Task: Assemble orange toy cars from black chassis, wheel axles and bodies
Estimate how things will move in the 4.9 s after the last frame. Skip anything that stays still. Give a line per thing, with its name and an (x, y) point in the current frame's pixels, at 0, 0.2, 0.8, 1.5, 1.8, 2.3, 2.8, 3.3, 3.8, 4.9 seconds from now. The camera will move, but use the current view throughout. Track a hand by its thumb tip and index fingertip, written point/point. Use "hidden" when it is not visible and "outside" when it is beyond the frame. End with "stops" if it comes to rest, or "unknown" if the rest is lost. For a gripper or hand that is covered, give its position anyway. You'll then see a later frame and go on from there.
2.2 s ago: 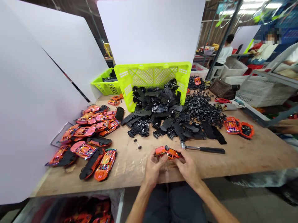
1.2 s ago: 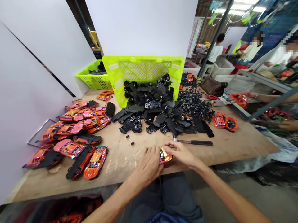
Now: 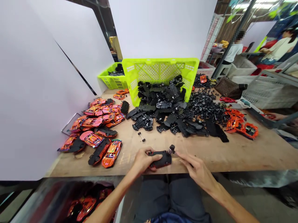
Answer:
orange toy car: (160, 159) (162, 154) (163, 153) (161, 153) (161, 152) (165, 145) (167, 153) (166, 151) (163, 143) (85, 142)
small black-handled hammer: (186, 160) (187, 158) (190, 163) (192, 163) (189, 149) (186, 147) stops
orange toy car with green spoiler: (112, 153) (112, 153) (112, 153) (112, 153) (112, 153) (112, 153) (112, 153) (112, 153) (112, 153) (106, 160)
left hand: (164, 154)/(156, 155) (166, 150)/(158, 150) (166, 150)/(160, 150) (166, 148)/(159, 149) (166, 147)/(158, 149) (163, 148)/(158, 141) (158, 154)/(161, 152) (155, 152)/(157, 149) (165, 143)/(167, 138) (94, 140)/(81, 133)
right hand: (183, 161)/(175, 153) (186, 157)/(177, 149) (191, 161)/(180, 153) (191, 164)/(182, 154) (186, 148)/(180, 141) (173, 154)/(175, 147) (177, 157)/(177, 152) (179, 153)/(175, 147) (177, 162)/(170, 158) (99, 155)/(105, 131)

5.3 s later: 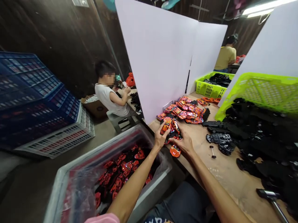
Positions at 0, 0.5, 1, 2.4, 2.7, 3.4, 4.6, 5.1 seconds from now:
orange toy car: (165, 126) (158, 132) hidden hidden hidden hidden hidden hidden
orange toy car with green spoiler: (176, 149) (170, 154) hidden hidden hidden hidden hidden hidden
bunch of orange and pink toy cars: (173, 133) (166, 138) hidden hidden hidden hidden hidden hidden
bunch of orange and black toy cars: hidden hidden (167, 117) (168, 126) (168, 126) hidden hidden hidden
bunch of pink and black toy cars: hidden hidden hidden (190, 118) (190, 118) (190, 118) (172, 131) (136, 148)
left hand: (170, 129)/(167, 121) (162, 138)/(156, 127) (131, 142)/(127, 141) unknown
right hand: (171, 138)/(178, 123) (167, 136)/(171, 125) (155, 134)/(155, 130) (173, 119)/(171, 118) (172, 118)/(172, 115) unknown

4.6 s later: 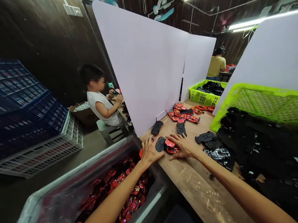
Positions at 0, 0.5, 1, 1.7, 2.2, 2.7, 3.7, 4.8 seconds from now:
bunch of pink and black toy cars: (166, 146) (124, 169) hidden hidden hidden hidden hidden hidden
pair of black-bottomed toy cars: (169, 128) (169, 128) (160, 133) hidden hidden hidden hidden hidden
bunch of orange toy cars: (187, 118) (187, 118) (187, 118) (178, 119) (179, 122) (182, 124) (184, 125) (182, 127)
orange car body shell: hidden hidden hidden (192, 111) (189, 113) (198, 119) (234, 143) (246, 188)
left hand: (162, 151)/(160, 136) (125, 176)/(118, 164) (163, 148)/(159, 126) (178, 121)/(174, 112) (179, 122)/(173, 114) (182, 129)/(175, 118) (186, 130)/(179, 120) (182, 135)/(182, 128)
right hand: (170, 160)/(166, 137) (133, 174)/(125, 158) (163, 143)/(160, 129) (181, 116)/(182, 113) (187, 114)/(188, 113) unknown

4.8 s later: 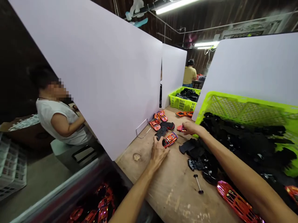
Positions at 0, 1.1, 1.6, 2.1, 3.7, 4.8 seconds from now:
bunch of orange toy cars: (167, 138) outside hidden hidden hidden hidden
bunch of orange toy cars: (159, 120) (159, 120) (160, 118) (162, 127) (161, 142) hidden
left hand: (167, 147)/(166, 139) (85, 216)/(81, 212) (164, 125)/(156, 119) (162, 124)/(160, 118) (166, 156)/(162, 144) (108, 166)/(105, 164)
right hand: (178, 126)/(178, 123) (124, 194)/(125, 177) (163, 117)/(163, 114) (161, 116)/(163, 114) (162, 125)/(163, 120) (135, 180)/(139, 175)

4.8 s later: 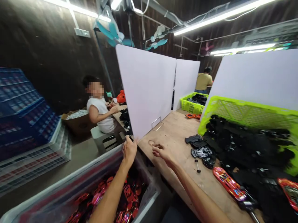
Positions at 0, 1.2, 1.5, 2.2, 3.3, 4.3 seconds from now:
wheel axle: (197, 165) (225, 180) (231, 183) hidden (254, 207) (255, 221)
orange car body shell: (229, 183) (245, 177) (263, 174) (263, 180) stops
black car chassis: (203, 153) (203, 153) (203, 153) (204, 169) (221, 194) (218, 202)
left hand: (134, 140)/(132, 139) (205, 169)/(202, 170) (229, 184)/(223, 186) (215, 188)/(204, 177) (231, 197)/(218, 184) (229, 198)/(217, 192)
right hand: (151, 147)/(153, 148) (244, 182)/(248, 176) (259, 174)/(268, 177) (235, 195)/(233, 196) (239, 210)/(248, 201) outside

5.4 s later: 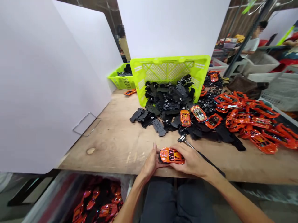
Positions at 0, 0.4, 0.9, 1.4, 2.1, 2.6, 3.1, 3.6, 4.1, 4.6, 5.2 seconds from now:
small black-handled hammer: (199, 154) (199, 154) (199, 154) (199, 154) (199, 154) (199, 154) (199, 154) (202, 155) (203, 165) (204, 171) (206, 168)
black car chassis: (169, 159) (168, 160) (166, 158) (175, 155) (179, 154) (172, 150) (176, 151) (177, 160) (175, 178) stops
orange car body with black spoiler: (171, 156) (169, 157) (167, 156) (176, 158) (180, 156) (173, 152) (176, 154) (175, 160) (175, 181) (173, 183) (173, 180)
left hand: (157, 143)/(164, 152) (167, 152)/(161, 154) (167, 152)/(162, 155) (174, 162)/(174, 159) (180, 161)/(178, 157) (175, 155)/(171, 151) (171, 152)/(173, 152) (180, 174)/(180, 167) (175, 177)/(178, 176) stops
right hand: (172, 163)/(169, 151) (171, 163)/(167, 152) (167, 168)/(168, 151) (181, 160)/(178, 153) (183, 157)/(181, 152) (181, 156)/(175, 152) (178, 156)/(178, 152) (193, 145)/(191, 143) (203, 170)/(191, 157) (202, 170)/(189, 160) (205, 170)/(193, 159)

